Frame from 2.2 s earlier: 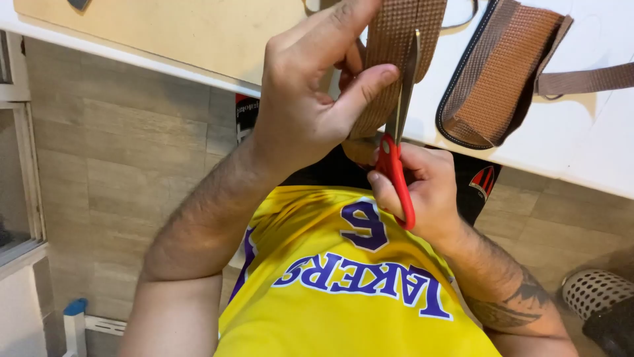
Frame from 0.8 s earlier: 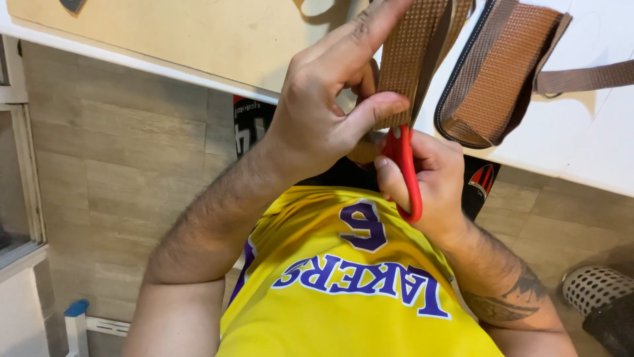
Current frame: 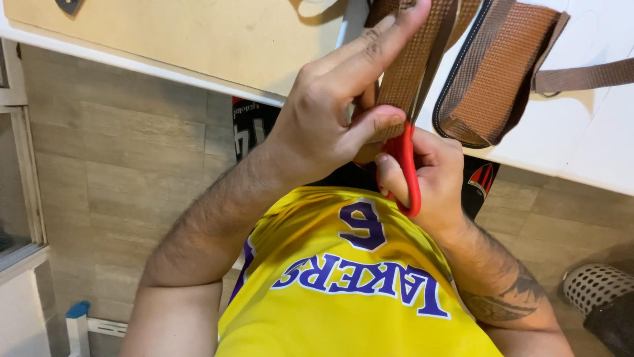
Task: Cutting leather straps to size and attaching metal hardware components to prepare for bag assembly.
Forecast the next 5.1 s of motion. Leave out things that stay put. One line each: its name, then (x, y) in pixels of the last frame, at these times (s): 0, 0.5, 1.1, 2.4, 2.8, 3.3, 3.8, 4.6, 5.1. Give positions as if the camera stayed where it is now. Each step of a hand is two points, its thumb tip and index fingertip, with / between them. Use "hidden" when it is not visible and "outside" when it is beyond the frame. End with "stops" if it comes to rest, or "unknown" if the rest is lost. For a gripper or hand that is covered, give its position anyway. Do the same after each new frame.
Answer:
red-handled scissors: (405, 134) (417, 114) (451, 98) outside outside outside outside outside outside
brown leather strap: (411, 64) (435, 38) (453, 25) hidden outside (346, 9) (409, 84) (407, 73) (446, 69)
brown leather scrap with narrow tail: (454, 20) (486, 12) (489, 5) outside stops
left hand: (404, 109)/(414, 19) (419, 95)/outside (451, 19)/(426, 39) unknown
right hand: (384, 158)/(391, 175) (386, 149)/(387, 155) (427, 147)/(423, 138) outside outside outside outside (425, 160)/(424, 141) (479, 141)/(485, 122)

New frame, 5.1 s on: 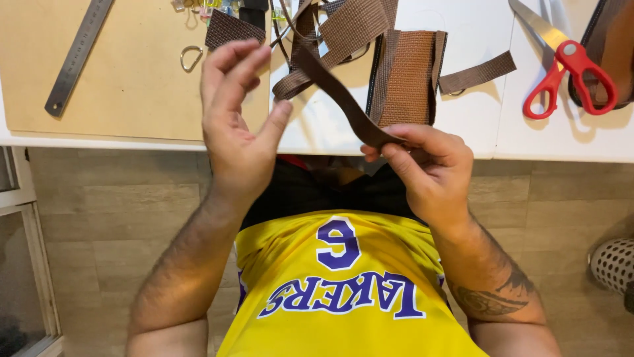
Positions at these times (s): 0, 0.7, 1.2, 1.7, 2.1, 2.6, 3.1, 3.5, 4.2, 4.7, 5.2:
red-handled scissors: (567, 54) (567, 54) (567, 54) (567, 54) (567, 54) (569, 59) (591, 113) (380, 84) (378, 79) (394, 78) (385, 76)
brown leather strap: (342, 99) (353, 114) (330, 113) (335, 114) (306, 95) (285, 97) (279, 91) (327, 91) (323, 100) stops
left hand: (290, 104)/(273, 54) (327, 123)/(324, 97) (317, 110)/(313, 85) (310, 109)/(311, 93) (282, 104)/(282, 96) (264, 97)/(263, 86) (263, 95)/(256, 80) (308, 104)/(297, 89) (313, 115)/(303, 102) (312, 118)/(302, 93) (307, 106)/(301, 90)
right hand: (385, 147)/(385, 132) (371, 123)/(380, 92) (352, 110)/(348, 103) (358, 109)/(353, 103) (492, 84)/(501, 68) (549, 107)/(580, 69) (587, 126)/(563, 108) (332, 148)/(358, 94) (323, 124)/(354, 82) (331, 116)/(371, 75) (327, 113)/(363, 72)

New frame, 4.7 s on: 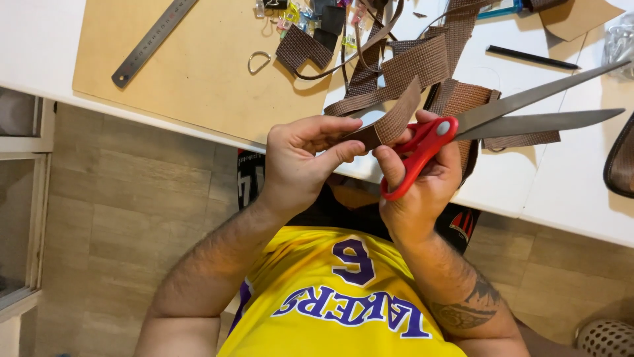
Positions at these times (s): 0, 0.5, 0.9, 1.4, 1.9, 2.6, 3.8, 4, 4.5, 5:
red-handled scissors: (454, 126) (445, 123) (377, 186) (369, 169) (377, 173) (378, 176) (375, 176) (373, 176) (375, 177) (373, 181)
brown leather strap: (384, 130) (382, 129) (340, 95) (366, 125) (373, 135) (373, 137) (370, 139) (369, 139) (372, 141) (370, 137)
left hand: (364, 144)/(360, 119) (363, 133)/(360, 116) (330, 93)/(329, 74) (356, 125)/(357, 114) (361, 128)/(366, 120) (363, 128)/(369, 123) (361, 129)/(365, 127) (358, 128)/(363, 127) (365, 127)/(369, 130) (362, 124)/(368, 124)
right hand: (380, 145)/(425, 115) (377, 141)/(419, 111) (351, 227)/(358, 193) (353, 203)/(354, 183) (357, 204)/(360, 180) (359, 202)/(360, 188) (358, 204)/(359, 190) (357, 205)/(358, 189) (357, 205)/(359, 191) (361, 205)/(360, 203)

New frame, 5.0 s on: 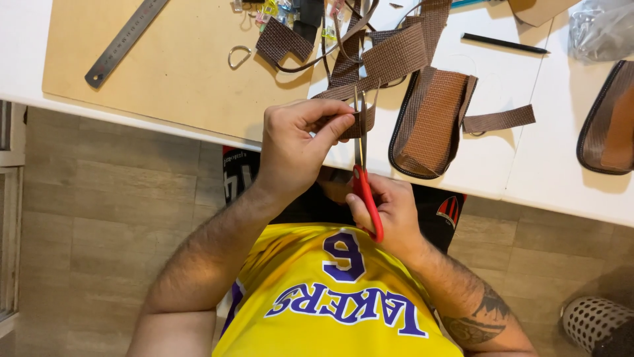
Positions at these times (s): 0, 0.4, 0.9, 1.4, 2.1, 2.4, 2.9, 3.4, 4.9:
red-handled scissors: (361, 167) (360, 160) (355, 157) (351, 158) (407, 161) (577, 129) (572, 122) (582, 117) (582, 117)
brown leather strap: (355, 124) (355, 128) (348, 129) (339, 133) (302, 123) (286, 136) (292, 129) (347, 153) (375, 144)
metal D-ring: (239, 57) (239, 57) (239, 57) (239, 57) (239, 57) (239, 57) (239, 57) (239, 57) (346, 113)
left hand: (347, 112)/(352, 111) (350, 116)/(354, 115) (345, 118)/(350, 117) (337, 119)/(343, 118) (303, 112)/(305, 104) (284, 122)/(283, 113) (285, 127)/(285, 108) (347, 151)/(347, 136) (339, 112)/(340, 91)
right hand: (349, 194)/(349, 193) (344, 193)/(346, 186) (341, 191)/(342, 181) (339, 191)/(340, 183) (371, 197)/(388, 168) (507, 161)/(576, 111) (563, 159)/(582, 123) (403, 171)/(414, 155) (383, 155)/(394, 148)

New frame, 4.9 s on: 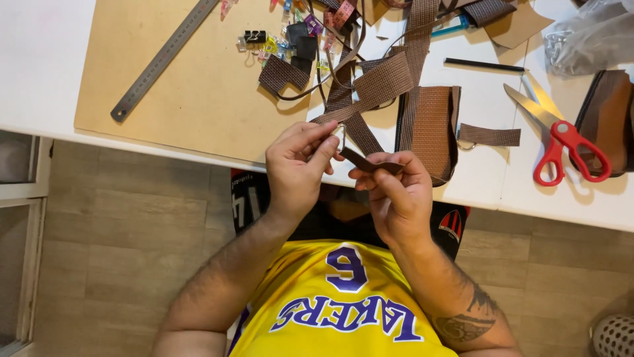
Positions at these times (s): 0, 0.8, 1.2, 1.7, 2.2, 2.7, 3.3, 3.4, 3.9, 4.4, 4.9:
brown leather strap: (371, 164) (382, 159) (380, 159) (375, 170) (374, 176) (363, 187) (356, 176) (356, 176) (361, 164) (354, 163) (353, 165)
metal D-ring: (339, 137) (362, 141) (362, 140) (366, 155) (365, 171) (359, 184) (346, 172) (345, 171) (345, 164) (333, 160) (332, 163)
left hand: (336, 137)/(335, 118) (357, 148)/(358, 144) (358, 146)/(361, 139) (359, 153)/(362, 150) (360, 164)/(364, 165) (360, 190)/(357, 181) (346, 175)/(343, 167) (344, 172)/(340, 167) (356, 167)/(357, 155) (344, 157)/(346, 156) (346, 161)/(346, 158)
right hand: (379, 174)/(389, 167) (381, 166)/(393, 168) (376, 163)/(392, 170) (367, 172)/(382, 183) (365, 177)/(385, 183) (360, 189)/(380, 194) (359, 181)/(367, 181) (362, 176)/(371, 178) (366, 168)/(376, 170) (363, 169)/(376, 162) (359, 174)/(362, 171)

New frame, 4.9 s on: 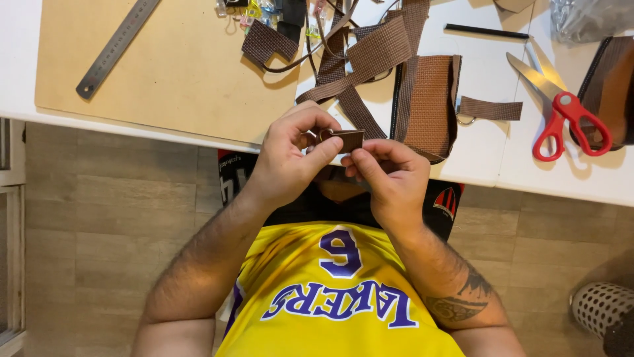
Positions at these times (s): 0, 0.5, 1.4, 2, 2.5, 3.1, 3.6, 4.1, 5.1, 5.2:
red-handled scissors: (563, 102) (563, 102) (561, 105) (543, 140) (350, 163) (350, 156) (347, 155) (346, 157) (350, 171) (348, 168)
brown leather strap: (347, 141) (346, 141) (327, 126) (331, 120) (334, 119) (340, 127) (339, 127) (334, 130) stops
metal D-ring: (325, 137) (326, 138) (305, 123) (307, 117) (309, 120) (314, 128) stops
left hand: (340, 136)/(340, 133) (347, 140)/(348, 135) (328, 123)/(326, 120) (330, 115)/(328, 112) (339, 115)/(336, 114) (339, 118)/(338, 123) (340, 127)/(337, 127) (336, 126)/(339, 126) (338, 127)/(339, 131) (338, 128)/(339, 132)
right hand: (354, 151)/(357, 147) (356, 150)/(356, 148) (554, 143)/(580, 125) (508, 192)/(517, 155) (332, 211)/(340, 176) (336, 195)/(340, 163) (337, 192)/(339, 161) (340, 194)/(341, 167) (344, 198)/(344, 187) (341, 198)/(341, 186)

